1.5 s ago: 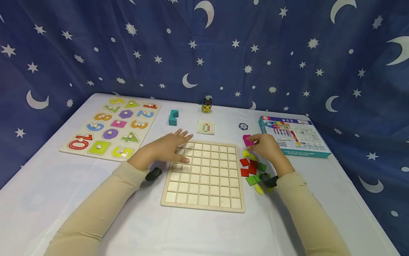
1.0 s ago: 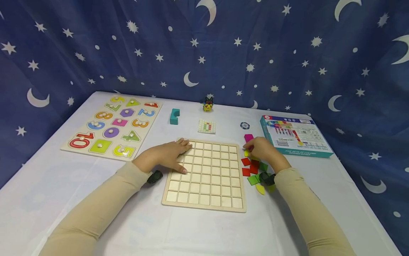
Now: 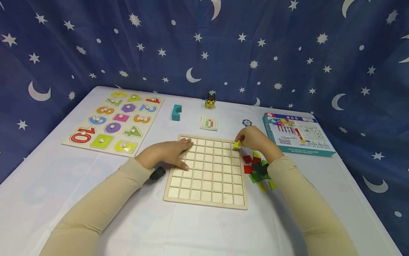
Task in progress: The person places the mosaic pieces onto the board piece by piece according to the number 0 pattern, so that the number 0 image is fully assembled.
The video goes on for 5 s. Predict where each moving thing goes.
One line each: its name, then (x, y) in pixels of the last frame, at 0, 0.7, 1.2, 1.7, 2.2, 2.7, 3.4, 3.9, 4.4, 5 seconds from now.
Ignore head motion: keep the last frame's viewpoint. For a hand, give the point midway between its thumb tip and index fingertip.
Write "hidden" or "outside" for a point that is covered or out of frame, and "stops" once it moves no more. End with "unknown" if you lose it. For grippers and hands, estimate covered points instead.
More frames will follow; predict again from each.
yellow quarter-circle tile: (237, 145) (203, 147) stops
yellow quarter-circle tile: (257, 154) (257, 154) (257, 154) (257, 154) (257, 154) (255, 153) (245, 150) (224, 149) (217, 151) (218, 151)
right hand: (237, 144) (203, 145) (199, 148) (217, 146) (254, 152) (253, 154) (244, 148) (223, 147) (217, 149) (226, 149)

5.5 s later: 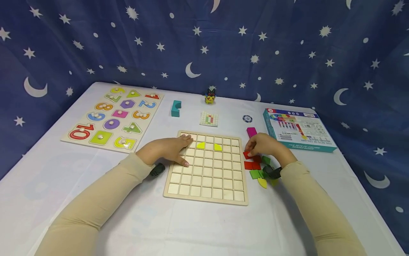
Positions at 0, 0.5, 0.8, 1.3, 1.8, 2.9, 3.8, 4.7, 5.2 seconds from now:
red square tile: (247, 155) (247, 154) (247, 153) (245, 148) (226, 143) (209, 146) stops
red square tile: (257, 159) (257, 159) (257, 159) (257, 159) (257, 159) (257, 159) (257, 159) (255, 156) (250, 152)
right hand: (246, 153) (246, 155) (247, 152) (244, 146) (225, 141) (208, 144) (245, 151) (253, 157) (249, 153)

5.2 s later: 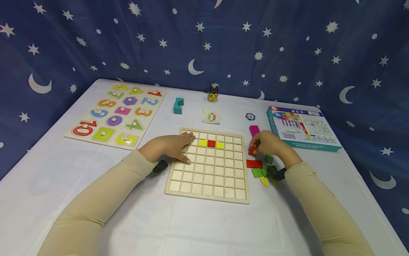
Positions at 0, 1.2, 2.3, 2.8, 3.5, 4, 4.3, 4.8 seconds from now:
red square tile: (252, 151) (220, 152) stops
red square tile: (258, 164) (258, 164) (258, 164) (258, 164) (257, 162) (258, 160) (257, 159) (238, 157)
right hand: (252, 151) (218, 151) (235, 154) (255, 162) (255, 163) (257, 157) (255, 156) (235, 154)

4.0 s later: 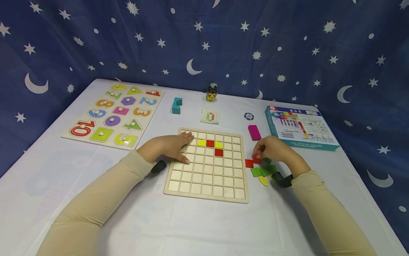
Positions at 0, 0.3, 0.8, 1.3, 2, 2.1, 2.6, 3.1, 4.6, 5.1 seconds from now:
red square tile: (257, 159) (256, 158) (237, 156) (220, 159) stops
red square tile: (249, 164) (249, 164) (249, 164) (249, 164) (249, 164) (249, 164) (249, 164) (249, 163) (244, 159) (225, 162)
right hand: (256, 157) (254, 156) (234, 153) (218, 156) (217, 158) (217, 158) (230, 156) (248, 161) (244, 156) (225, 158)

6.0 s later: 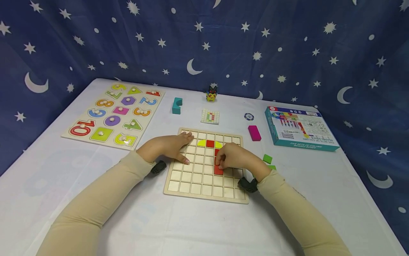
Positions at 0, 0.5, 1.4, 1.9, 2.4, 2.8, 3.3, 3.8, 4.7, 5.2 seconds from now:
yellow quarter-circle tile: hidden hidden (274, 179) (275, 180) (273, 180) (268, 177) (249, 171) (229, 175) (218, 180) (217, 180)
right hand: (218, 167) (219, 166) (259, 168) (272, 181) (271, 181) (269, 176) (251, 170) (229, 174) (218, 177) (216, 177)

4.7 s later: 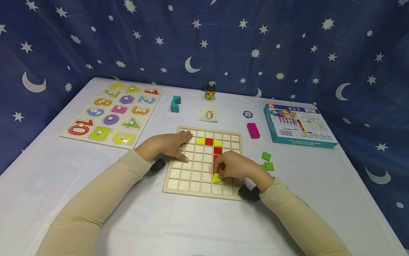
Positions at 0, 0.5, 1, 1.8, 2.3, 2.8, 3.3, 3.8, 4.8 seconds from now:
green square tile: hidden hidden hidden (255, 170) (254, 170) (250, 165) (230, 164) (210, 172) (207, 177)
right hand: (217, 175) (215, 175) (239, 169) (255, 171) (254, 171) (250, 163) (229, 162) (209, 169) (207, 173)

